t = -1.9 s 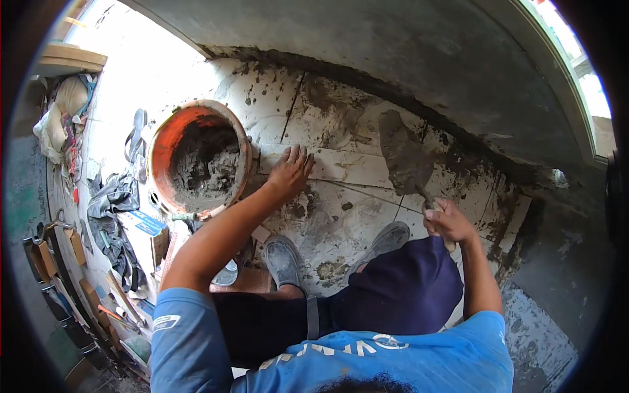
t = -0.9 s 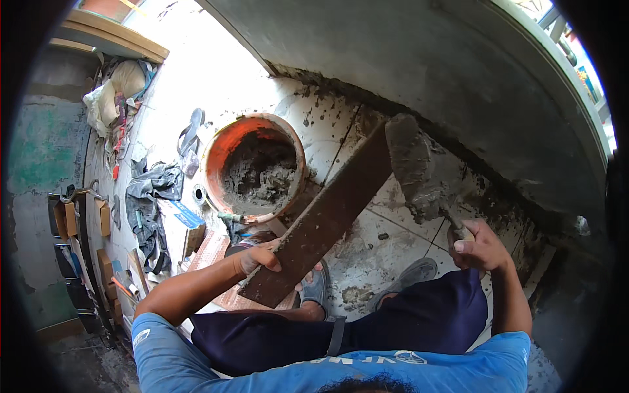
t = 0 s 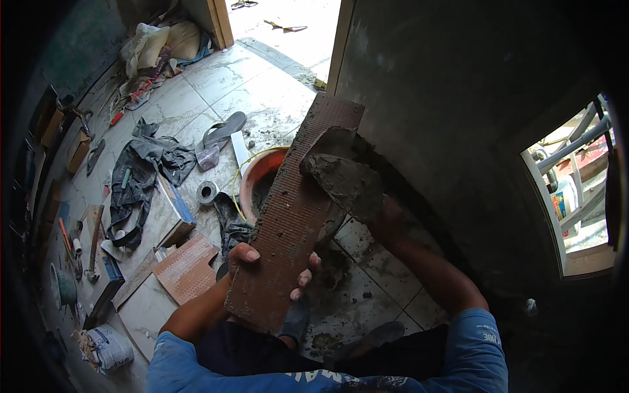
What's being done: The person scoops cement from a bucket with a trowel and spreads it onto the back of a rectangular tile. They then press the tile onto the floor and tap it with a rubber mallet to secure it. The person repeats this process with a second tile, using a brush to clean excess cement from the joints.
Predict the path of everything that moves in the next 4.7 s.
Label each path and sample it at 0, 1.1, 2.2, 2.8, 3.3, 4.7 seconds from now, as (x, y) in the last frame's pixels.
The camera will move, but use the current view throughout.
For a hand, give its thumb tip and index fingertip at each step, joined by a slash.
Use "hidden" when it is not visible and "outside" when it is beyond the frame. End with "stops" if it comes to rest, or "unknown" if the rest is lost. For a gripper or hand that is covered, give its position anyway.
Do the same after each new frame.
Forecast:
wooden-handled trowel: (352, 189) (361, 204) (343, 193) (330, 189) (344, 197) (346, 210)
long rectangular tile: (293, 208) (261, 195) (245, 228) (263, 241) (266, 247) (271, 235)
left hand: (249, 254)/(311, 237) (230, 241)/(282, 211) (220, 264)/(260, 244) (239, 278)/(278, 265) (250, 275)/(288, 265) (247, 271)/(284, 262)
right hand: (367, 210)/(370, 197) (371, 238)/(373, 244) (389, 209)/(397, 197) (361, 198)/(373, 194) (365, 204)/(374, 200) (377, 221)/(388, 220)

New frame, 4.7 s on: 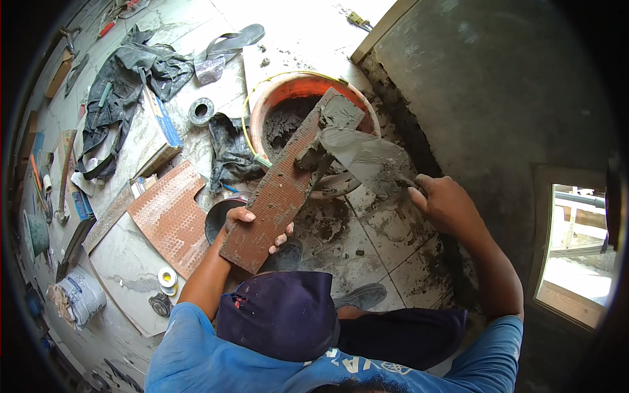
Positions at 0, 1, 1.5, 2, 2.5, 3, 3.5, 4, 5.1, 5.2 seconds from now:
wooden-handled trowel: (378, 165) (377, 156) (368, 135) (393, 150) (354, 173) (353, 139) (362, 118) (378, 93) (349, 158) (347, 158)
long rectangular tile: (291, 179) (292, 182) (294, 177) (291, 168) (305, 153) (310, 147) (308, 148) (301, 164) (305, 130) (307, 124)
left hand: (249, 217)/(292, 209) (249, 219)/(293, 210) (252, 220)/(294, 207) (250, 214)/(297, 201) (264, 190)/(312, 179) (279, 192)/(317, 177) (273, 203)/(311, 181) (256, 220)/(295, 200) (259, 163)/(309, 162) (260, 159)/(311, 158)
right hand: (413, 189)/(420, 189) (402, 178)/(408, 178) (400, 161)/(410, 165) (426, 175)/(425, 171) (388, 198)/(397, 202) (398, 173)/(410, 174) (406, 146)/(418, 152) (416, 118)/(425, 122) (387, 183)/(391, 184) (384, 187)/(390, 189)

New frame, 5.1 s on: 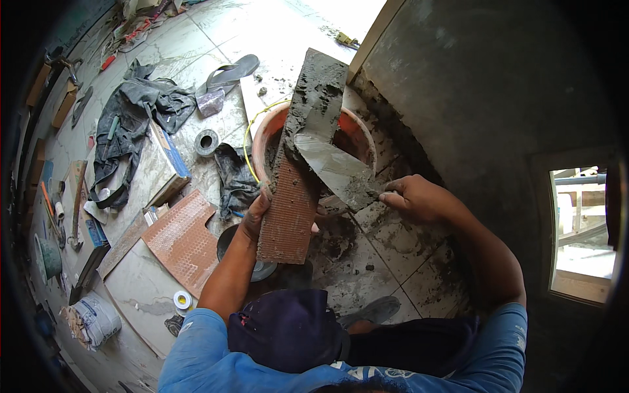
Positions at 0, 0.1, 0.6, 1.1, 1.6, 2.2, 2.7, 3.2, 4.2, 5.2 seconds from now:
wooden-handled trowel: (346, 177) (345, 177) (354, 215) (368, 193) (401, 145) (394, 131) (302, 166) (316, 172) (351, 193) (335, 189)
long rectangular tile: (303, 155) (304, 150) (304, 146) (297, 137) (302, 97) (261, 129) (199, 115) (216, 117) (213, 116) (225, 121)
left hand: (262, 189)/(309, 184) (263, 185)/(311, 180) (274, 178)/(300, 171) (280, 176)/(295, 160) (308, 153)/(311, 128) (203, 140)/(259, 94) (165, 162)/(197, 82) (177, 155)/(219, 80) (174, 152)/(211, 84) (171, 158)/(213, 85)
right hand: (383, 197)/(389, 197) (381, 201)/(389, 203) (395, 232)/(403, 243) (402, 212)/(411, 211) (372, 210)/(373, 189) (381, 174)/(387, 170) (310, 213)/(324, 209) (348, 217)/(354, 225) (376, 236)/(380, 234) (374, 219)/(384, 223)

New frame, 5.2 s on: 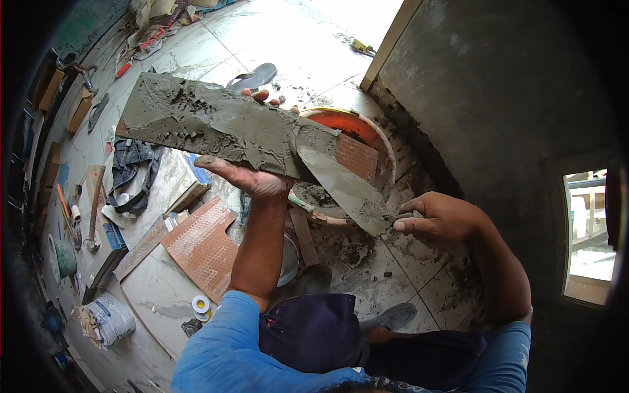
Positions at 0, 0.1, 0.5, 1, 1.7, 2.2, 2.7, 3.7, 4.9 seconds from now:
wooden-handled trowel: (357, 198) (362, 210) (379, 187) (363, 184) (372, 173) (360, 161) (316, 163) (368, 157) (369, 189)
long rectangular tile: (248, 131) (248, 133) (249, 132) (237, 143) (223, 142) (215, 141) (207, 142) (216, 148) (246, 147)
left hand: (195, 167)/(235, 95) (197, 167)/(235, 97) (197, 162)/(232, 100) (192, 183)/(208, 115) (185, 170)/(203, 122) (209, 145)/(219, 131) (254, 141)/(235, 131) (216, 174)/(215, 119) (196, 178)/(212, 126)
right hand: (394, 227)/(403, 231) (404, 234)/(410, 234) (406, 224)/(415, 226) (389, 221)/(406, 220) (384, 217)/(396, 219) (372, 205)/(385, 208) (341, 205)/(359, 201) (363, 235)/(369, 221) (387, 192)/(389, 193)

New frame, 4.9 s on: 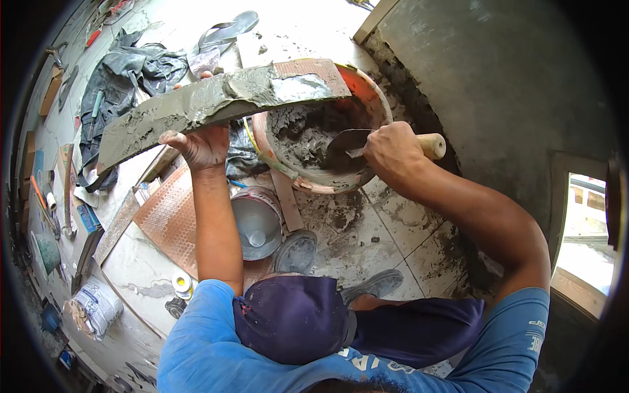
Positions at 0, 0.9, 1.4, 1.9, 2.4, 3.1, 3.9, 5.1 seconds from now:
wooden-handled trowel: (362, 149) (410, 119) (402, 154) (387, 160) (408, 158) (399, 149) (409, 121) (383, 171)
long rectangular tile: (218, 102) (211, 100) (201, 108) (196, 116) (207, 113) (228, 137) (226, 135) (228, 119)
left hand: (159, 146)/(178, 81) (153, 162)/(159, 85) (160, 151)/(151, 81) (162, 170)/(142, 78) (145, 173)/(147, 81) (151, 179)/(180, 73) (185, 172)/(225, 80) (221, 136)/(207, 77)
right hand: (382, 155)/(384, 156) (409, 188)/(418, 170) (411, 206)/(424, 195) (429, 207)/(419, 225) (456, 199)/(451, 213) (458, 173)/(464, 174) (460, 158)/(471, 170) (414, 213)/(406, 229)

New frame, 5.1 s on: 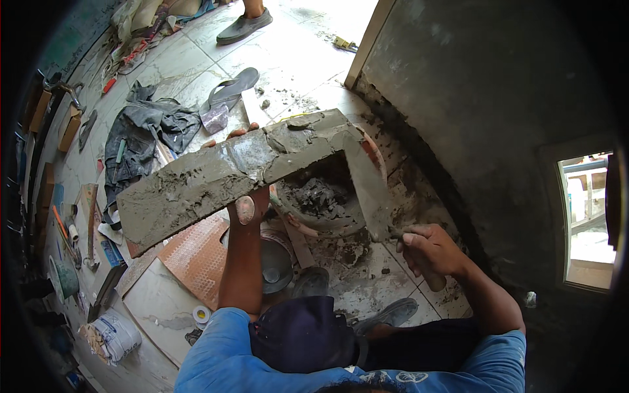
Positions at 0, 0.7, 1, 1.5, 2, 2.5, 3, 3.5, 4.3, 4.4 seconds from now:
wooden-handled trowel: (374, 204) (399, 136) (369, 149) (422, 118) (365, 152) (352, 219) (404, 189) (399, 68) (374, 57) (366, 67)
long rectangular tile: (238, 172) (258, 191) (256, 150) (270, 132) (297, 143) (284, 146) (270, 134) (289, 144) (303, 160) (301, 156)
left hand: (233, 185)/(219, 138) (234, 186)/(220, 119) (195, 123)/(212, 80) (220, 98)/(294, 81) (252, 110)/(313, 97) (242, 113)/(293, 101) (224, 112)/(273, 90) (247, 134)/(304, 122) (267, 142)/(313, 127) (265, 141)/(309, 126)
right hand: (405, 237)/(401, 253) (374, 184)/(371, 167) (323, 235)/(333, 220) (347, 231)/(368, 199) (341, 215)/(350, 199) (388, 234)/(403, 218) (425, 232)/(428, 234) (431, 112)/(442, 111) (394, 98)/(405, 105) (392, 109)/(401, 114)

